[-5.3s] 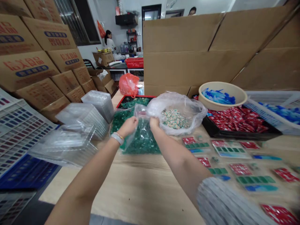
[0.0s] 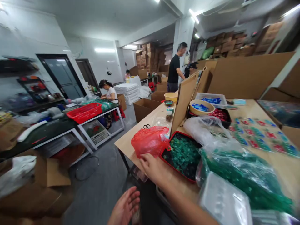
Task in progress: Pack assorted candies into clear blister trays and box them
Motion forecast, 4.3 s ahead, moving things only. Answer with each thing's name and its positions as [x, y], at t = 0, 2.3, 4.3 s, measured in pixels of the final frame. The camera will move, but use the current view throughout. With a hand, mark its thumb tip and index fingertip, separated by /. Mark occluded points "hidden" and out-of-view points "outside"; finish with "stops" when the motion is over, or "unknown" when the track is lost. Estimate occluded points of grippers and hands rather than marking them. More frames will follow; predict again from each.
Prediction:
black scissors: [147, 126] hidden [269, 139]

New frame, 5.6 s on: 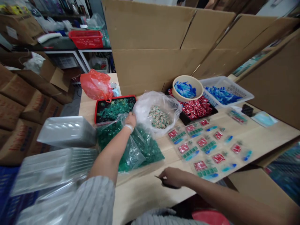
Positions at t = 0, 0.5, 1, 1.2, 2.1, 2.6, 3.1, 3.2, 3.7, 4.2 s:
clear bag of green candies: [129, 147] [133, 145] [132, 144] [135, 144] [133, 144] [132, 144] [134, 143] stops
black scissors: hidden [167, 156] [148, 133] [152, 132] [147, 123] [152, 117] [156, 136] [158, 135] [160, 146] [166, 155]
left hand: [137, 120]/[136, 118] [142, 150]/[144, 148] [143, 147]/[144, 140] [146, 147]/[147, 138] [144, 136]/[144, 132] [142, 152]/[139, 154] [149, 150]/[146, 149] [150, 150]/[148, 151] [156, 150]/[157, 153] [157, 156]/[158, 160]

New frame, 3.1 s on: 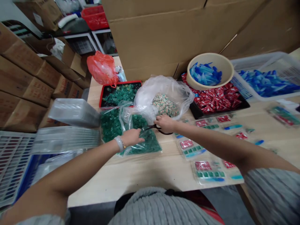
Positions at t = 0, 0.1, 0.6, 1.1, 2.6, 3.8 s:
clear bag of green candies: [130, 130] [130, 131] [129, 131] [130, 130] [139, 134] [136, 128]
black scissors: [153, 126] [156, 126] [156, 136] [160, 147] [148, 116] [138, 112]
left hand: [142, 139]/[140, 137] [143, 139]/[142, 140] [149, 140]/[150, 143] [146, 146]/[147, 151] [131, 102]/[124, 106] [107, 91]/[102, 97]
right hand: [157, 133]/[156, 125] [158, 130]/[156, 124] [160, 143]/[156, 134] [164, 160]/[162, 145] [142, 132]/[144, 119] [142, 123]/[139, 115]

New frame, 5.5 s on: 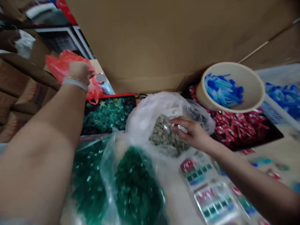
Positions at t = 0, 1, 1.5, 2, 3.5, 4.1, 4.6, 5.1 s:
clear bag of green candies: [117, 184] [123, 201] [119, 209] [122, 192] outside [142, 193] [142, 180] [126, 179]
right hand: [173, 131]/[166, 126] outside unknown

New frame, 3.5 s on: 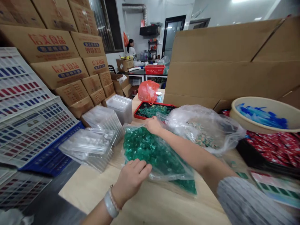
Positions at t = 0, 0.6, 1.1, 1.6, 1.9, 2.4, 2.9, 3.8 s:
clear bag of green candies: [155, 155] [170, 153] [170, 152] [158, 147] [152, 144] [154, 142] [152, 144] [155, 144]
left hand: [145, 170]/[149, 168] [185, 169]/[182, 168] unknown

